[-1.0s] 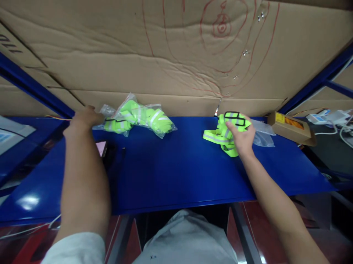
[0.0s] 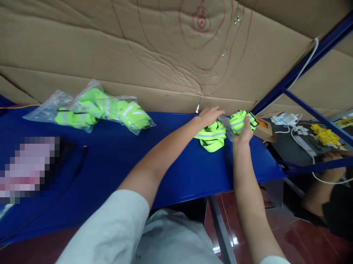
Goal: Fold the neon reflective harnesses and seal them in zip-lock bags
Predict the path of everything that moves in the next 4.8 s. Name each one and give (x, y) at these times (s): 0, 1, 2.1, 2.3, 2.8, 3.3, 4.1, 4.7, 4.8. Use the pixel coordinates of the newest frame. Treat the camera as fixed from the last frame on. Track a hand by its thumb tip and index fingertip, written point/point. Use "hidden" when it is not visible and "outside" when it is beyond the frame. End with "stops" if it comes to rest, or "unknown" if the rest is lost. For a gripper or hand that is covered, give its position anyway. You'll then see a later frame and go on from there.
neon reflective harness: (242, 122) (190, 138) (187, 142) (190, 139) (183, 143) (179, 146) (177, 151) (175, 156) (175, 156)
clear zip-lock bag: (224, 122) (165, 138) (146, 148) (148, 147) (149, 150) (146, 156) (143, 161) (142, 158) (142, 158)
left hand: (224, 116)/(223, 115) (168, 162)/(173, 130) (175, 156)/(171, 129) (176, 156)/(171, 128) (175, 160)/(174, 130) (178, 164)/(177, 132) (173, 162)/(170, 129) (174, 168)/(175, 143) (175, 170)/(175, 140)
right hand: (248, 114)/(245, 116) (186, 132)/(189, 129) (183, 136)/(187, 131) (188, 131)/(193, 129) (183, 135)/(187, 131) (178, 139)/(184, 133) (182, 147)/(183, 141) (172, 149)/(174, 146) (172, 147)/(176, 143)

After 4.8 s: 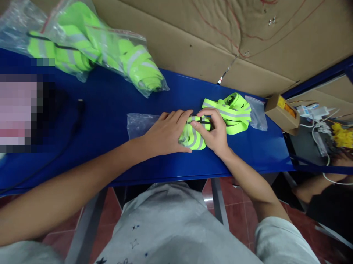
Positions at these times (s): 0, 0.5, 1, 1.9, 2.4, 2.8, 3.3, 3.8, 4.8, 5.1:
neon reflective harness: (194, 133) (195, 130) (192, 122) (188, 123) (186, 123) (186, 123) (183, 124) (180, 127) (178, 120) (149, 117)
clear zip-lock bag: (153, 128) (153, 128) (147, 123) (147, 125) (146, 123) (146, 121) (146, 119) (141, 114) (149, 110) (152, 117)
left hand: (188, 148)/(193, 113) (189, 140)/(191, 112) (189, 135)/(190, 102) (191, 136)/(189, 97) (189, 140)/(192, 100) (188, 142)/(193, 96) (192, 136)/(195, 92) (178, 133)/(197, 106) (183, 129)/(190, 101) (192, 128)/(206, 110)
right hand: (194, 122)/(197, 118) (188, 128)/(199, 115) (189, 133)/(197, 109) (188, 118)/(190, 108) (186, 133)/(185, 120) (186, 135)/(193, 116) (186, 136)/(187, 123) (182, 133)/(176, 130) (182, 130)/(176, 126) (189, 146)/(178, 134)

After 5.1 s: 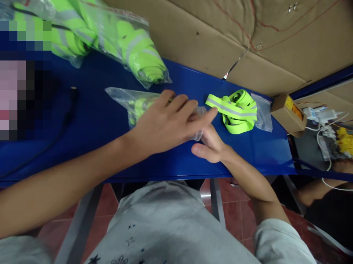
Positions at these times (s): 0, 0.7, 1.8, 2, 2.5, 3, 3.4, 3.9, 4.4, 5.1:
neon reflective harness: (148, 110) (173, 110) (180, 120) (181, 112) (174, 117) (182, 120) (176, 128) (167, 114) (152, 116) (161, 120)
clear zip-lock bag: (152, 110) (165, 109) (186, 122) (183, 113) (176, 117) (182, 120) (176, 128) (167, 114) (152, 111) (161, 115)
left hand: (194, 124)/(211, 106) (196, 123)/(216, 108) (191, 137)/(202, 94) (178, 121)/(194, 102) (182, 123)/(186, 109) (180, 122)/(196, 104) (185, 138)/(193, 119) (174, 124)/(178, 99) (131, 62)/(164, 93) (166, 130)/(162, 55)
right hand: (191, 144)/(179, 130) (189, 140)/(177, 123) (189, 154)/(183, 128) (200, 135)/(197, 114) (194, 136)/(188, 120) (206, 138)/(213, 95) (184, 138)/(187, 130) (185, 145)/(179, 127) (181, 139)/(178, 125) (197, 127)/(189, 127)

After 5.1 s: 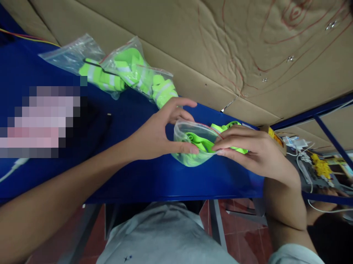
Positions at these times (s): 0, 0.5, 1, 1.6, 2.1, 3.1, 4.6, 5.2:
neon reflective harness: (195, 148) (201, 159) (197, 159) (191, 154) (190, 155) (189, 161) (187, 178) (186, 179)
clear zip-lock bag: (195, 144) (202, 156) (198, 154) (191, 148) (190, 149) (189, 155) (186, 174) (186, 176)
left hand: (200, 155)/(199, 110) (206, 159)/(198, 148) (204, 144)/(204, 146) (190, 122)/(198, 129) (195, 129)/(197, 123) (204, 145)/(200, 130) (202, 142)/(196, 143) (200, 145)/(196, 146)
right hand: (219, 154)/(212, 153) (226, 156)/(227, 139) (225, 154)/(227, 150) (222, 140)/(222, 141) (218, 138)/(219, 140) (210, 140)/(211, 141) (201, 148)/(202, 149) (200, 148)/(200, 150)

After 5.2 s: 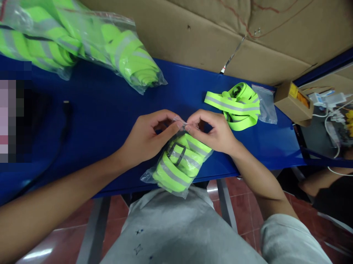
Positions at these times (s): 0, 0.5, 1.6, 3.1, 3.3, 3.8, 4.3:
neon reflective harness: (180, 164) (177, 163) (170, 155) (184, 66) stops
clear zip-lock bag: (179, 161) (175, 161) (166, 151) (185, 49) stops
neon reflective harness: (238, 106) (238, 106) (238, 106) (229, 112) (207, 138) (188, 146) (210, 137)
left hand: (185, 124)/(183, 126) (185, 125)/(182, 129) (179, 117)/(175, 122) (182, 119)/(185, 121) (191, 142)/(197, 124) (179, 140)/(172, 147) (289, 128)/(265, 78)
right hand: (185, 128)/(188, 130) (186, 128)/(186, 131) (189, 133)/(202, 131) (211, 137)/(204, 129) (161, 193)/(158, 168) (219, 126)/(222, 108) unknown

